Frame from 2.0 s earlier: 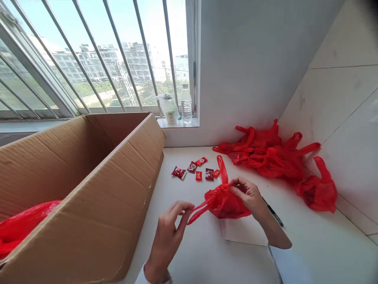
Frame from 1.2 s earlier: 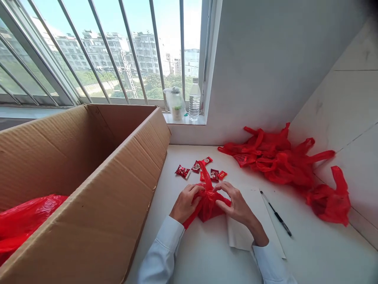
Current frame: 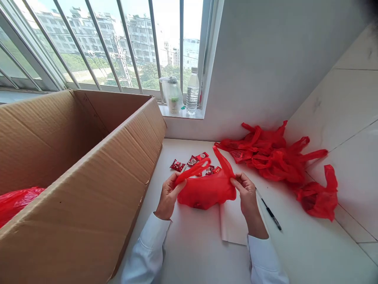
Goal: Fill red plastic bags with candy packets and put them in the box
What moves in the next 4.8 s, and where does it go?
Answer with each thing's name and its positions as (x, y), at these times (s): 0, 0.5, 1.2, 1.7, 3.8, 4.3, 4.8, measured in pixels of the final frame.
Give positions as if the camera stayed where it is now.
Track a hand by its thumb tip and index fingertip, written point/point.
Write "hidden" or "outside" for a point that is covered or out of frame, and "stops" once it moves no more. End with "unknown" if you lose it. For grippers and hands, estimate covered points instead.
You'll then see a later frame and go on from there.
red plastic bag: (206, 190) (200, 197) (207, 200) (206, 202) (207, 199) (206, 198) (204, 202)
left hand: (185, 179)/(187, 180) (188, 189)/(186, 193) (199, 204)/(198, 203) (199, 198)/(198, 195) (185, 205)/(193, 185) (184, 202)/(190, 189) (177, 208)/(187, 199)
right hand: (233, 179)/(233, 180) (222, 203)/(210, 202) (215, 208)/(220, 212) (209, 219)/(217, 193) (228, 193)/(217, 188) (221, 186)/(215, 187) (222, 221)/(211, 214)

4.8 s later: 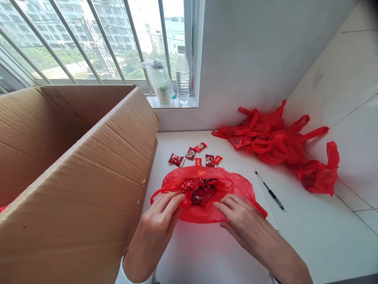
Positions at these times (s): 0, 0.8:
red plastic bag: (206, 195) (215, 198)
left hand: (178, 205)/(187, 195) (171, 202)/(167, 210)
right hand: (226, 212)/(215, 206) (274, 193)/(270, 179)

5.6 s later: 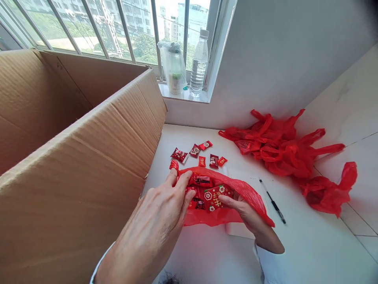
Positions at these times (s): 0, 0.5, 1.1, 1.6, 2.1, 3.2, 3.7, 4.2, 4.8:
red plastic bag: (216, 199) (215, 204) (220, 211) (217, 210) (210, 203) (215, 203) (214, 202) (213, 203) (210, 205)
large red floral packet: (217, 197) (234, 182) (258, 161) (217, 168) stops
left hand: (179, 209)/(195, 183) (182, 201)/(193, 182) (180, 197)/(197, 192) (175, 200)/(196, 182) (180, 206)/(200, 187) (184, 207)/(205, 180) (173, 209)/(196, 179) (183, 209)/(195, 179) (183, 206)/(192, 178)

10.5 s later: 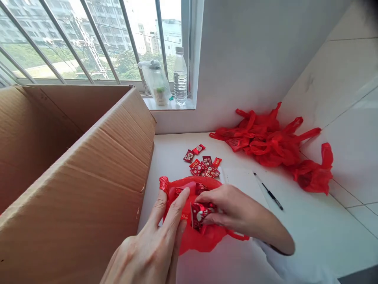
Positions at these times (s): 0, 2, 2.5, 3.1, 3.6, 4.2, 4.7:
red plastic bag: hidden (222, 241) (206, 226) (213, 210) (190, 205) (185, 205) (219, 197)
right hand: (206, 216)/(197, 213) outside/(238, 259) (239, 269)/(241, 270) (231, 186)/(235, 186) (239, 189)/(232, 172) (195, 211)/(194, 216) (233, 194)/(225, 188)

